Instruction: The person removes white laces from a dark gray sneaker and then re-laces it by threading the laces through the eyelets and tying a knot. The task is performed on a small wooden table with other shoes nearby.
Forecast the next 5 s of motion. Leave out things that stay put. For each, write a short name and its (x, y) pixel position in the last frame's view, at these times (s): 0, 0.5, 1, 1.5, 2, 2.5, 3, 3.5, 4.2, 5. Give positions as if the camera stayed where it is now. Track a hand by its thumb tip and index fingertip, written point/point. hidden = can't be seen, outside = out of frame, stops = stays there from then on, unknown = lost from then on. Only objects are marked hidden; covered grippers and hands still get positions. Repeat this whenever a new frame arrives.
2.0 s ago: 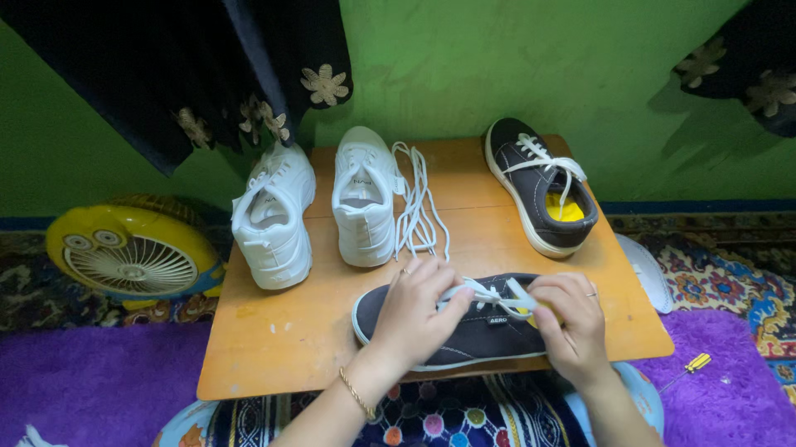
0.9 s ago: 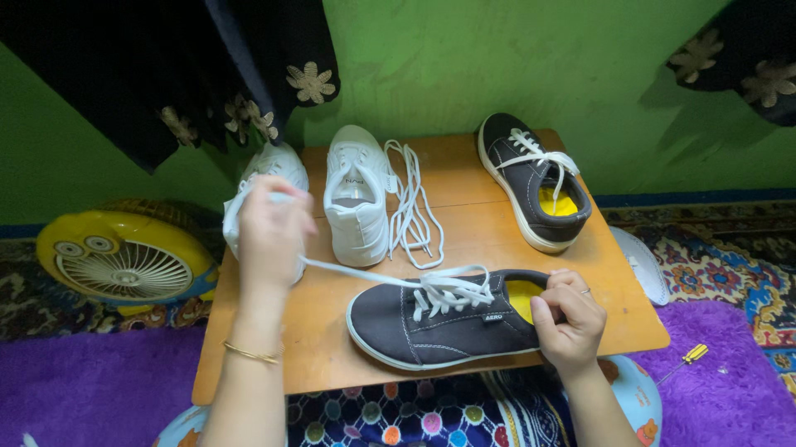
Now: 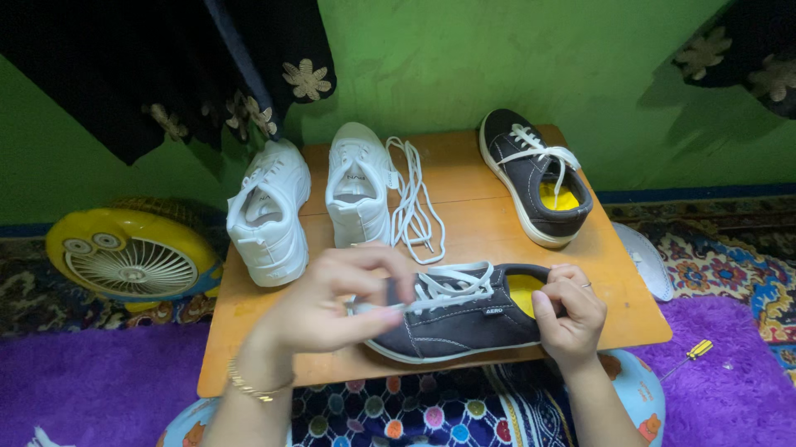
dark gray sneaker: (460, 320) (474, 331) (465, 324) (465, 326) (467, 330) (482, 331) (482, 328) (478, 317) (475, 324) (473, 321)
white shoelace of the gray sneaker: (442, 289) (470, 320) (473, 304) (472, 309) (460, 316) (480, 310) (485, 289) (469, 299) (463, 296) (465, 294)
left hand: (394, 328)/(361, 325) (467, 300)/(491, 282) (456, 275)/(474, 264) (472, 292)/(489, 287) (466, 284)/(466, 268) (473, 285)/(471, 257) (476, 286)/(464, 251) (454, 275)/(454, 254) (453, 271)/(452, 262) (454, 278)/(453, 262)
right hand: (537, 290)/(540, 300) (535, 291)/(537, 300) (537, 292)/(541, 302) (535, 293)/(539, 301) (503, 237)/(512, 235) (502, 303)/(514, 298) (606, 225)/(602, 225) (483, 265)/(487, 254) (474, 264)/(478, 260) (475, 265)/(472, 250)

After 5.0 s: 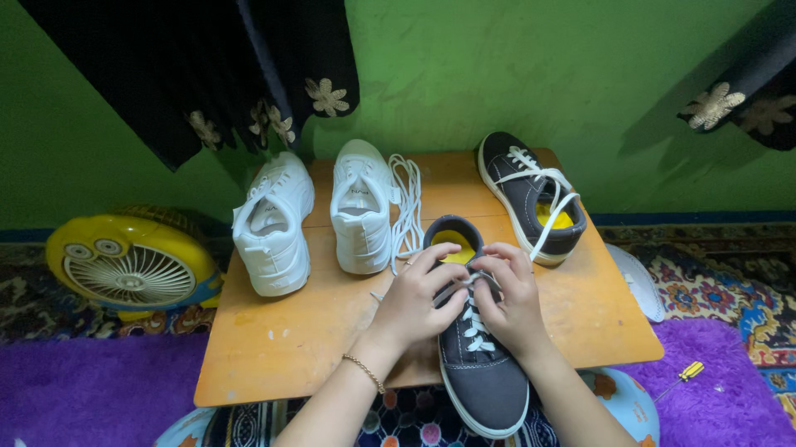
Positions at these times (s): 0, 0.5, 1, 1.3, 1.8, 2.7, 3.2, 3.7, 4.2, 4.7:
white shoelace of the gray sneaker: (474, 308) (472, 298) (468, 299) (472, 300) (474, 304) (457, 315) (470, 308) (472, 303) (467, 316) (479, 297)
left hand: (461, 292)/(460, 276) (452, 301)/(444, 297) (331, 293)/(318, 306) (301, 287)/(305, 292) (388, 264)/(402, 232) (428, 273)/(432, 272) (439, 275)/(450, 265) (434, 277)/(449, 267) (432, 289)/(444, 265) (432, 284)/(447, 266)
right hand: (480, 281)/(478, 266) (486, 282)/(485, 274) (513, 283)/(517, 296) (622, 249)/(604, 263) (574, 264)/(569, 234) (460, 293)/(444, 277) (475, 278)/(469, 281) (484, 284)/(491, 283) (454, 279)/(453, 272) (545, 266)/(536, 267)

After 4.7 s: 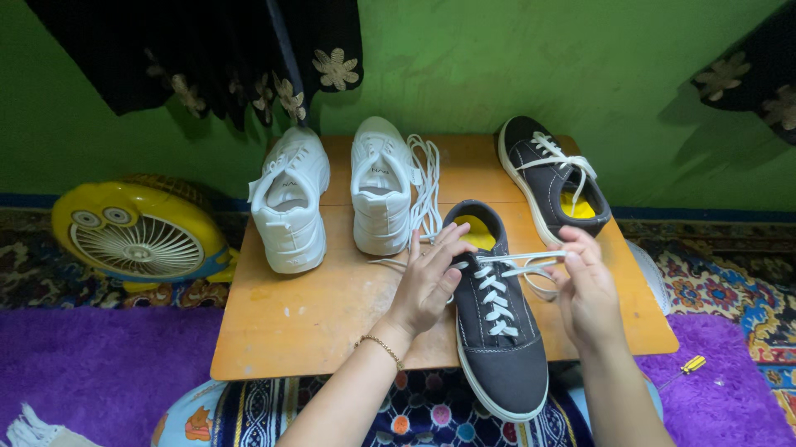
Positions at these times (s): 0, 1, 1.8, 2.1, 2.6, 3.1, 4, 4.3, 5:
white shoelace of the gray sneaker: (501, 283) (496, 297) (495, 305) (502, 287) (502, 288) (493, 303) (506, 287) (506, 286) (500, 299)
left hand: (459, 268)/(473, 250) (459, 271)/(473, 250) (462, 273)/(475, 251) (459, 272)/(474, 251) (461, 271)/(475, 250) (461, 271)/(474, 251) (468, 269)/(475, 249) (487, 263)/(480, 256) (496, 268)/(489, 264)
right hand: (571, 255)/(561, 255) (532, 284)/(511, 273) (487, 267)/(490, 263) (572, 244)/(560, 246) (604, 246)/(604, 235) (490, 267)/(490, 257) (641, 274)/(637, 275) (600, 287)/(611, 278) (515, 230)/(499, 246)

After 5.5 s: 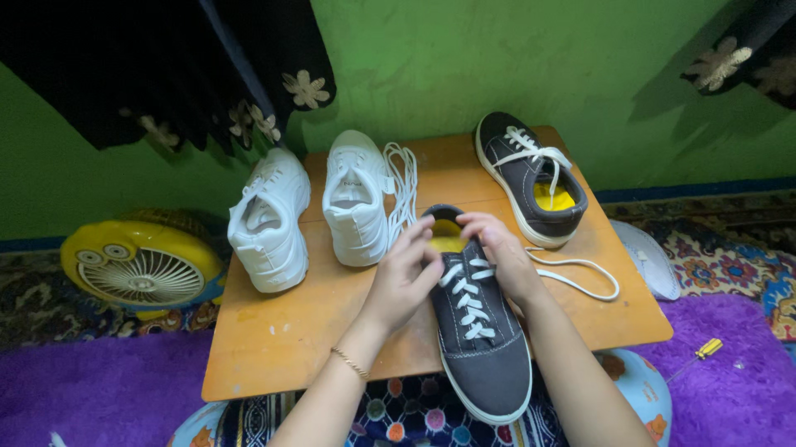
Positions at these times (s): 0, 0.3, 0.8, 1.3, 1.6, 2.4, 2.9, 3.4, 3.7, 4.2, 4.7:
white shoelace of the gray sneaker: (470, 296) (476, 293) (466, 290) (460, 285) (466, 298) (459, 281) (460, 286) (463, 300) (461, 293) (452, 283) (453, 289)
left hand: (441, 266)/(440, 262) (459, 269)/(447, 265) (439, 251)/(442, 248) (408, 254)/(404, 250) (459, 266)/(456, 258) (381, 222)/(385, 222) (370, 244)/(371, 223) (461, 259)/(458, 256) (452, 252)/(446, 246) (382, 228)/(378, 229) (374, 249)/(373, 237)
right hand: (489, 232)/(468, 237) (546, 208)/(525, 201) (498, 226)/(474, 239) (521, 224)/(484, 238) (574, 217)/(531, 206) (515, 227)/(480, 236) (512, 226)/(481, 238) (505, 228)/(480, 238) stops

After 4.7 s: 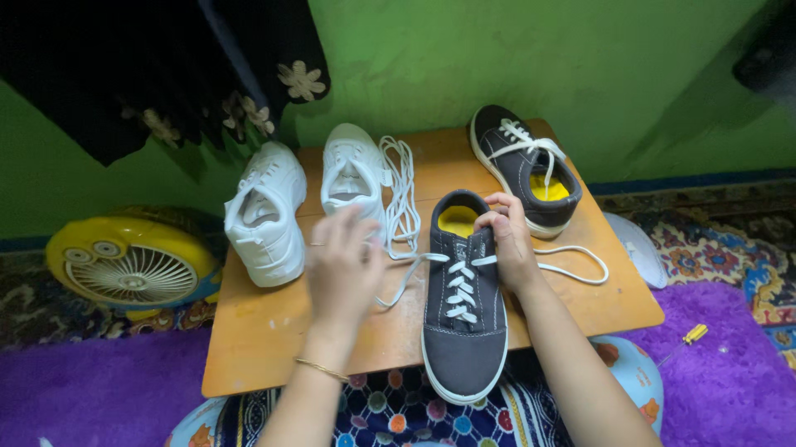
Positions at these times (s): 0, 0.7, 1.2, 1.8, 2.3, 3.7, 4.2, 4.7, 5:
white shoelace of the gray sneaker: (454, 281) (470, 297) (463, 296) (463, 295) (463, 291) (457, 286) (445, 276) (466, 297) (463, 293)
left hand: (377, 241)/(376, 228) (459, 271)/(460, 260) (457, 268)/(460, 263) (457, 269)/(456, 251) (458, 258)/(455, 257) (428, 238)/(429, 239) (344, 237)/(353, 244) (460, 265)/(464, 255) (457, 260)/(453, 258)
right hand: (501, 217)/(480, 226) (487, 239)/(476, 240) (490, 243)/(479, 242) (491, 244)/(478, 241) (490, 243)/(477, 240) (491, 243)/(479, 244) (493, 242)/(478, 241) stops

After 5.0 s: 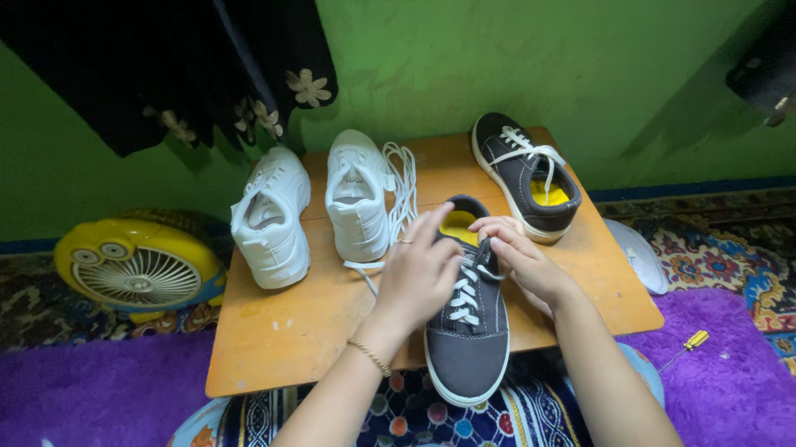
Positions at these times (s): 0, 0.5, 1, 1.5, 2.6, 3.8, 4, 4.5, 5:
white shoelace of the gray sneaker: (465, 293) (448, 276) (442, 288) (460, 296) (464, 294) (468, 289) (464, 291) (458, 300) (467, 286)
left hand: (459, 261)/(455, 258) (359, 231)/(364, 232) (286, 253)/(299, 256) (447, 246)/(447, 228) (447, 236)/(444, 237) stops
right hand: (492, 244)/(476, 240) (493, 242)/(478, 240) (492, 246)/(479, 242) (480, 249)/(473, 230) (491, 288)/(486, 289) (532, 270)/(523, 273) (534, 259)/(530, 237) (457, 266)/(459, 259) (579, 240)/(576, 235)

